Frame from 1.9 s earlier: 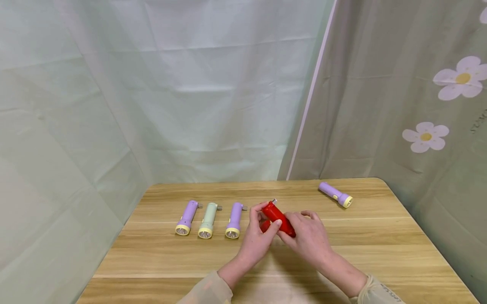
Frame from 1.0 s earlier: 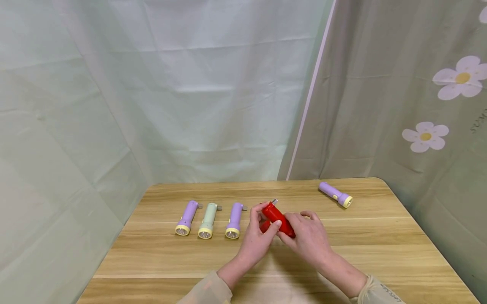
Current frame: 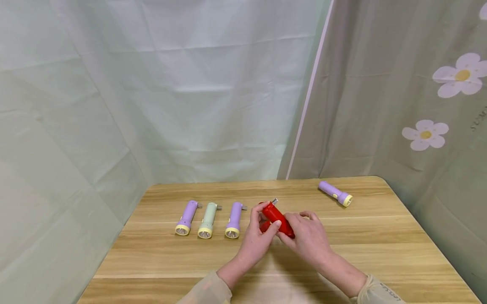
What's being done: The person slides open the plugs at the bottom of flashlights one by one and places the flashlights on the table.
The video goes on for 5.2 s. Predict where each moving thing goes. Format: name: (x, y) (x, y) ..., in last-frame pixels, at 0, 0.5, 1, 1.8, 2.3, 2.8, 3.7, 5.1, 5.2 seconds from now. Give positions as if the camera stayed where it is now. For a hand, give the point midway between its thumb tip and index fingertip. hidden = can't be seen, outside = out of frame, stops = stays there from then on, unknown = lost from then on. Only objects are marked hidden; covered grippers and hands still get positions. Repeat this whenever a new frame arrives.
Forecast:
red flashlight: (279, 220) (279, 220) (278, 218) (280, 217) (283, 211) (290, 204) (295, 209) (293, 217) (293, 217)
left hand: (267, 213) (267, 213) (267, 211) (270, 209) (269, 204) (264, 203) (261, 229) (265, 252) (264, 251)
right hand: (274, 227) (274, 226) (273, 225) (276, 225) (277, 219) (283, 211) (289, 216) (284, 221) (284, 220)

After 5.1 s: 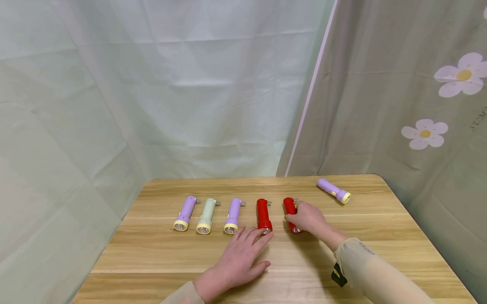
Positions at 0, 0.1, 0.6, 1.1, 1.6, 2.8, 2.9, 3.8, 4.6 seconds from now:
purple flashlight: (334, 191) (334, 191) (334, 191) (334, 191) (334, 191) (333, 190) (333, 190) (333, 191) (336, 205)
left hand: (264, 248) (263, 248) (265, 246) (274, 242) (281, 236) (303, 225) (304, 225) (309, 223) (313, 243)
right hand: (283, 218) (283, 217) (285, 215) (292, 208) (317, 200) (332, 191) (331, 191) (328, 194) (333, 210)

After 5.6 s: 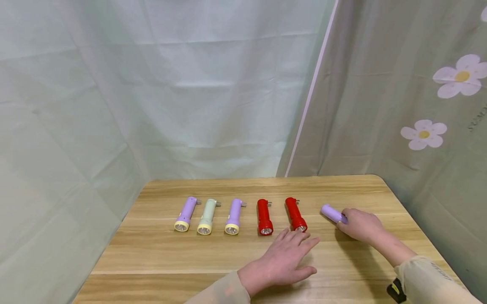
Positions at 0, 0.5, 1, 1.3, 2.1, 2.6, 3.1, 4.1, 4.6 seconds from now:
purple flashlight: (337, 217) (336, 217) (331, 205) (326, 203) (302, 206) (290, 207) (286, 208) (280, 208) (280, 208)
left hand: (311, 255) (309, 252) (302, 242) (293, 232) (273, 206) (271, 200) stops
right hand: (334, 223) (332, 224) (325, 210) (319, 208) (292, 212) (281, 213) (278, 215) (273, 214) (272, 215)

